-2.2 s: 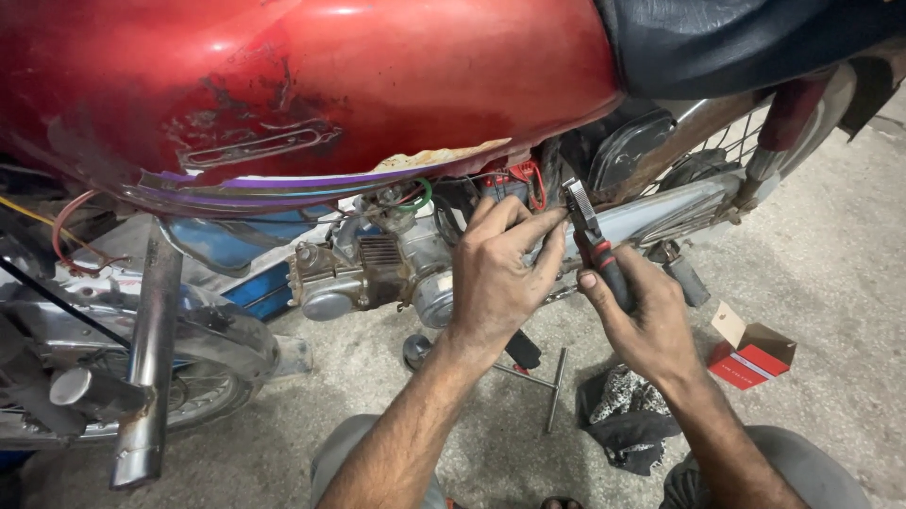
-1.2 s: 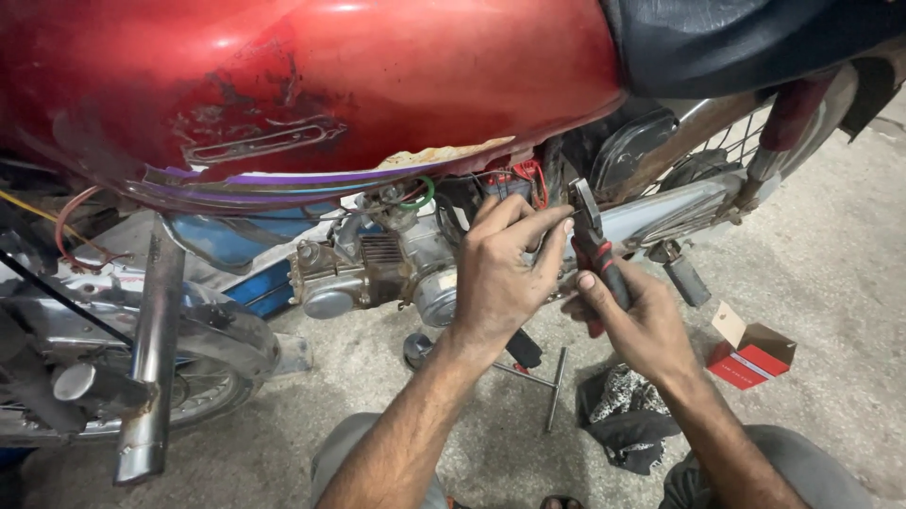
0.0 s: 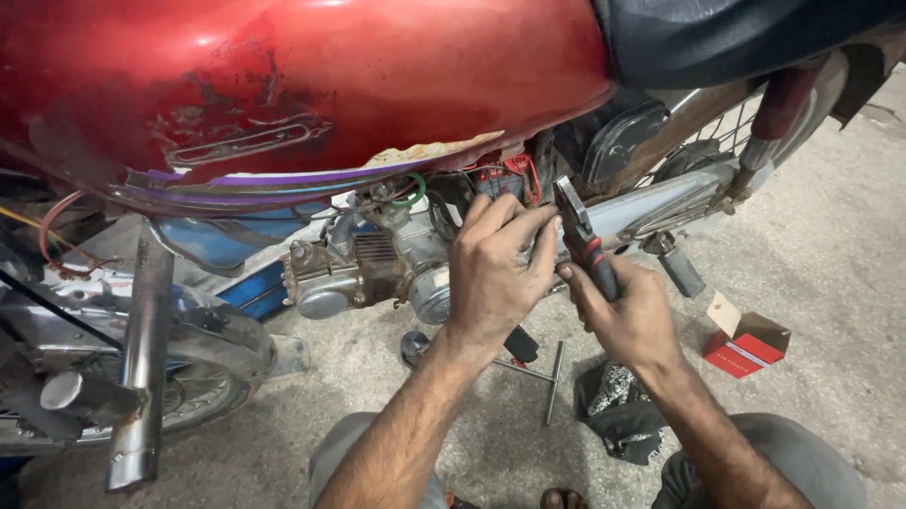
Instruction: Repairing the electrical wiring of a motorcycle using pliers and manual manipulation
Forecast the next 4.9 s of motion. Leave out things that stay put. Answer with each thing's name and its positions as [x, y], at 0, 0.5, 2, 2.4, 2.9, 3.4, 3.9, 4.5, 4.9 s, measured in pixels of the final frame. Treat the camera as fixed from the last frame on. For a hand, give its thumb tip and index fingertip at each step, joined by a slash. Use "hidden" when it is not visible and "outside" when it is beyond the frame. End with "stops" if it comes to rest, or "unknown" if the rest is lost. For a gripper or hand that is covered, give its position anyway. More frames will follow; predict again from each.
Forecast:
pliers with red and black handles: [586, 245] [583, 244] [585, 257] [589, 259] [587, 259] [585, 255] [596, 245] stops
thin red wire: [483, 182] [483, 178] [478, 177] [487, 188] [488, 197] [496, 205] [500, 174] [515, 175] [507, 183]
left hand: [553, 217]/[558, 210] [556, 216]/[560, 205] [563, 256]/[533, 258] [568, 258]/[525, 265] [566, 251]/[519, 267] [571, 253]/[521, 269] [562, 235]/[564, 219] [551, 240]/[560, 235] [547, 248]/[563, 238]
right hand: [567, 275]/[578, 302] [556, 269]/[560, 307] [569, 282]/[591, 293] [564, 279]/[598, 294] [563, 284]/[596, 299] [566, 282]/[582, 293] [576, 265]/[601, 273] [604, 258]/[620, 265] [599, 252]/[619, 263]

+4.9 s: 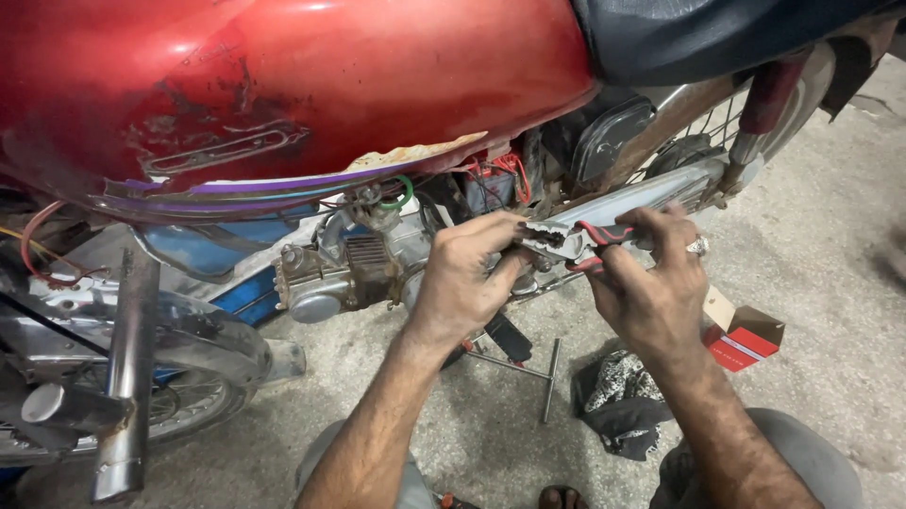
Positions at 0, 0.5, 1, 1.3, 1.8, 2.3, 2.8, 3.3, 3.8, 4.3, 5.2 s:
pliers with red and black handles: [587, 246] [583, 247] [566, 264] [567, 255] [614, 224] [569, 232] [594, 237] [628, 223] [602, 237] [604, 234] [595, 236]
thin red wire: [481, 187] [474, 175] [465, 182] [464, 179] [481, 172] [461, 188] stops
left hand: [532, 249]/[547, 239] [543, 249]/[551, 250] [534, 243]/[532, 264] [551, 249]/[525, 259] [536, 228]/[549, 221] [531, 257]/[550, 239] [542, 234]/[549, 238] [543, 228]/[562, 222] [544, 226]/[543, 237] [535, 225]/[551, 217] [545, 240]/[557, 238]
right hand: [586, 252]/[606, 261] [579, 256]/[597, 266] [559, 294]/[559, 315] [560, 287]/[559, 303] [570, 269]/[573, 235] [545, 253]/[564, 239] [564, 245]/[578, 241] [594, 243]/[604, 219] [571, 240]/[586, 234] [577, 244]/[596, 236] [569, 239]/[582, 238]

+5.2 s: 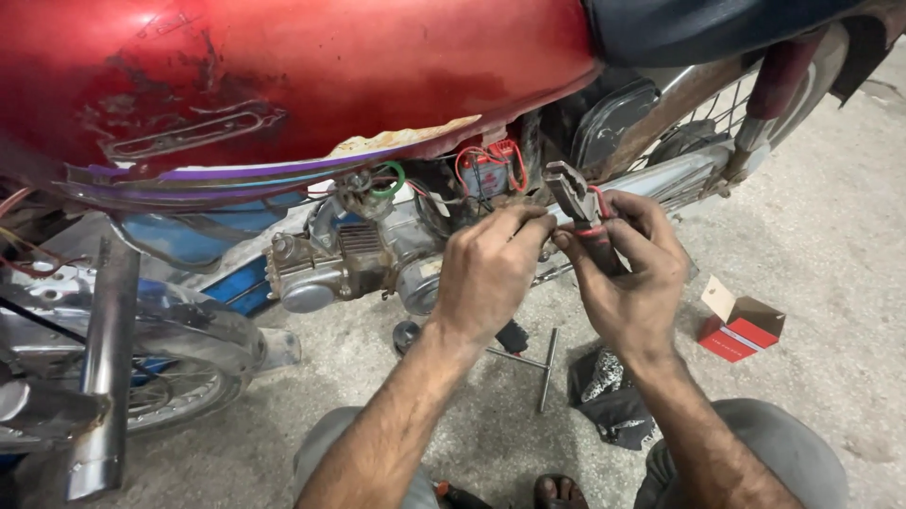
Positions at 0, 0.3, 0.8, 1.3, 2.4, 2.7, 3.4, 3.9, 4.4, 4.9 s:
pliers with red and black handles: [590, 226] [596, 219] [614, 219] [559, 233] [554, 237] [555, 236] [557, 237] [557, 236] [565, 242] [570, 252]
left hand: [540, 230]/[552, 227] [535, 241]/[544, 224] [531, 209]/[537, 197] [530, 210]/[532, 202] [523, 210]/[528, 204] [524, 210]/[529, 200] [523, 210]/[527, 205] [522, 210]/[525, 207] [530, 219]/[533, 216] [537, 224]/[544, 219]
right hand: [564, 229]/[578, 228] [558, 232]/[575, 226] [577, 259]/[579, 245] [543, 267]/[546, 262] [536, 264]/[544, 296] [537, 264]/[542, 300] [540, 263]/[562, 281] [542, 264]/[573, 284] [533, 274]/[554, 261] [539, 283]/[552, 295]

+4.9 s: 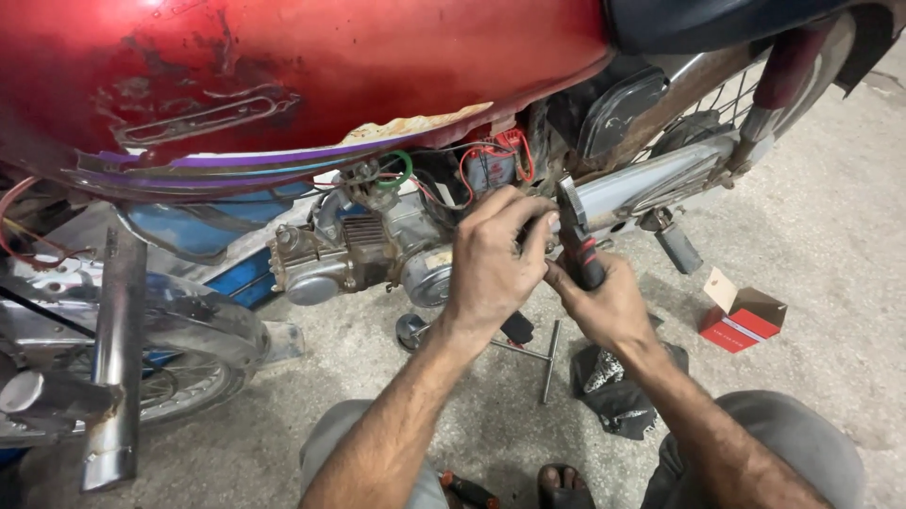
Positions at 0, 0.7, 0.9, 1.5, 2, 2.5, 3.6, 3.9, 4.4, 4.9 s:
pliers with red and black handles: [580, 242] [586, 239] [582, 248] [585, 248] [586, 254] [587, 271] [491, 340] stops
left hand: [551, 213]/[557, 208] [540, 201]/[548, 190] [533, 197]/[541, 186] [525, 212]/[534, 200] [525, 214]/[533, 204] [548, 213]/[556, 206] [544, 221]/[555, 211] [544, 244]/[561, 236] [503, 209]/[506, 198] [476, 177]/[475, 160]
right hand: [548, 274]/[561, 286] [565, 259]/[567, 273] [559, 272]/[575, 275] [579, 277]/[585, 250] [577, 285]/[582, 263] [560, 286]/[568, 293] [549, 242]/[568, 203] [570, 240]/[570, 234] [536, 213]/[542, 186] [481, 226]/[487, 209]

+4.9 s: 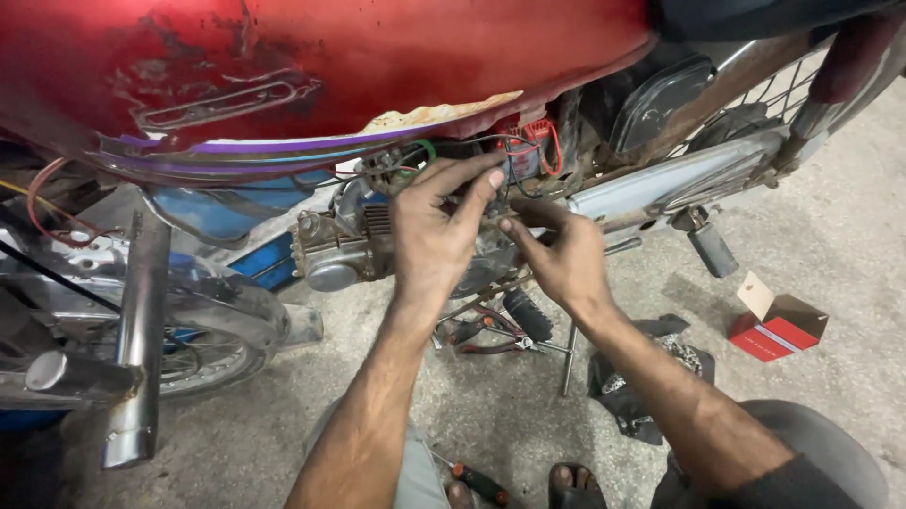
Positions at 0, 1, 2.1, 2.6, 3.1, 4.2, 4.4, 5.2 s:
left hand: [500, 171]/[499, 153] [545, 204]/[554, 192] [531, 207]/[543, 194] [503, 186]/[508, 174] [526, 197]/[532, 185] [536, 215]/[546, 201] [533, 213]/[544, 199] [525, 214]/[536, 203]
right hand: [502, 221]/[510, 204] [567, 200]/[572, 201] [594, 196]/[596, 194] [503, 224]/[517, 207] [539, 207]/[541, 210] [554, 213]/[558, 209] [570, 200]/[566, 207] [541, 219]/[573, 178]

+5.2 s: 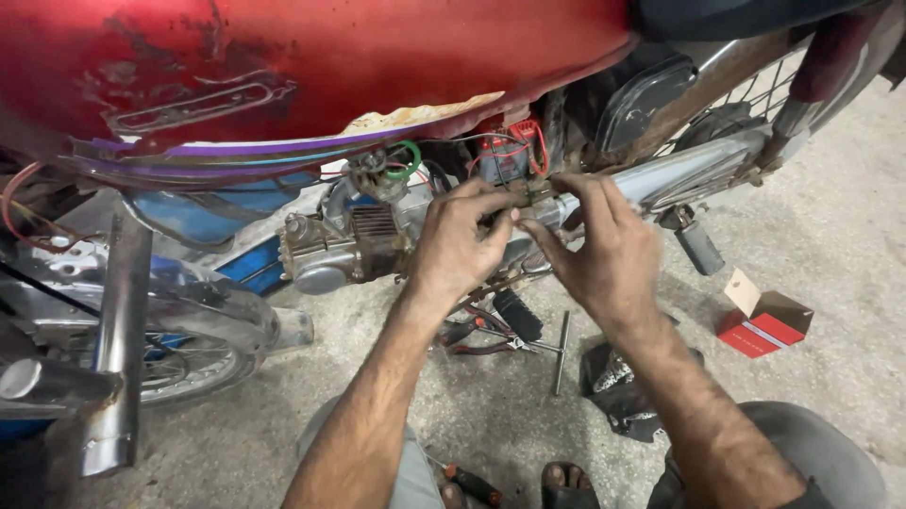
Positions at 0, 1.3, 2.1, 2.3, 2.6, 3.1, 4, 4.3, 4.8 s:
thin black wire: [497, 170] [498, 165] [504, 167] [524, 170] stops
left hand: [512, 215]/[522, 204] [521, 205]/[538, 189] [522, 202]/[537, 191] [524, 195]/[529, 190] [531, 197]/[531, 188] [535, 201]/[537, 192] [537, 204]/[536, 190] [535, 209]/[534, 194] [535, 201]/[532, 187]
right hand: [527, 220]/[558, 179] [561, 187]/[540, 225] [547, 209]/[551, 192] [546, 204]/[550, 204] [561, 204]/[561, 225] [546, 207]/[544, 204] [544, 201]/[546, 209] [593, 179]/[575, 206] [544, 203]/[544, 205]

